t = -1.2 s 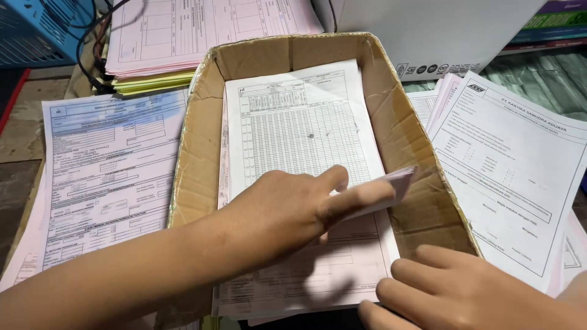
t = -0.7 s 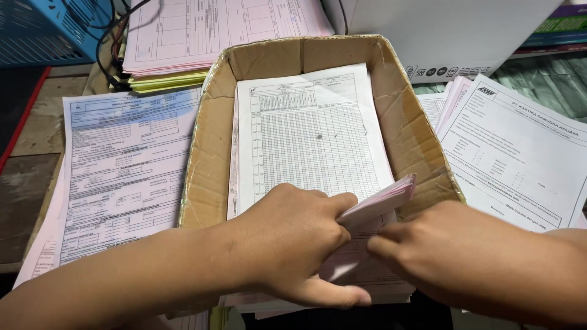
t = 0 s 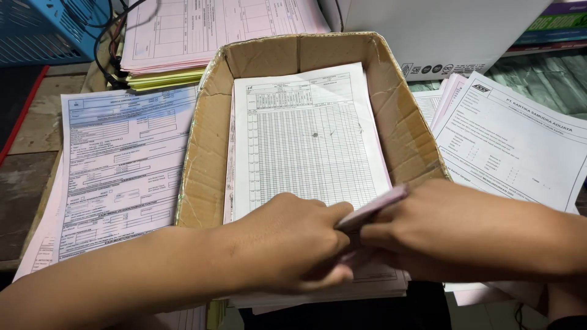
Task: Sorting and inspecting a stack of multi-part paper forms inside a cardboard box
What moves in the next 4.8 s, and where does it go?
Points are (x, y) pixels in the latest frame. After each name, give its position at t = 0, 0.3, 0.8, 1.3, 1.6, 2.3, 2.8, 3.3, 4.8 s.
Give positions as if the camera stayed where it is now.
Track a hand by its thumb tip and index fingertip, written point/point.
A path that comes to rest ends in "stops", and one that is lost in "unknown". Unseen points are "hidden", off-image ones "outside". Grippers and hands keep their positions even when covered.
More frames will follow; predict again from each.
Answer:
left hand: (350, 284)/(322, 250) (339, 241)/(322, 232) (344, 232)/(316, 235) (325, 282)/(329, 255) (330, 275)/(325, 261) (333, 281)/(326, 269) (339, 233)/(311, 234) (342, 227)/(324, 238) (333, 232)/(326, 240)
right hand: (384, 257)/(373, 243) (382, 249)/(382, 224) (393, 228)/(400, 214) (402, 301)/(399, 252) (393, 269)/(392, 247) (404, 256)/(431, 226) (392, 230)/(426, 182) (394, 212)/(406, 200) (389, 217)/(409, 204)

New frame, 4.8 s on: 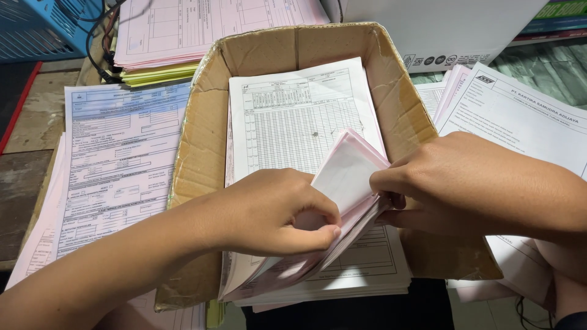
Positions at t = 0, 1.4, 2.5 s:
left hand: (333, 233)/(326, 240) (333, 225)/(320, 225) (343, 228)/(319, 220)
right hand: (390, 216)/(411, 202) (388, 214)/(409, 197) (378, 218)/(384, 191)

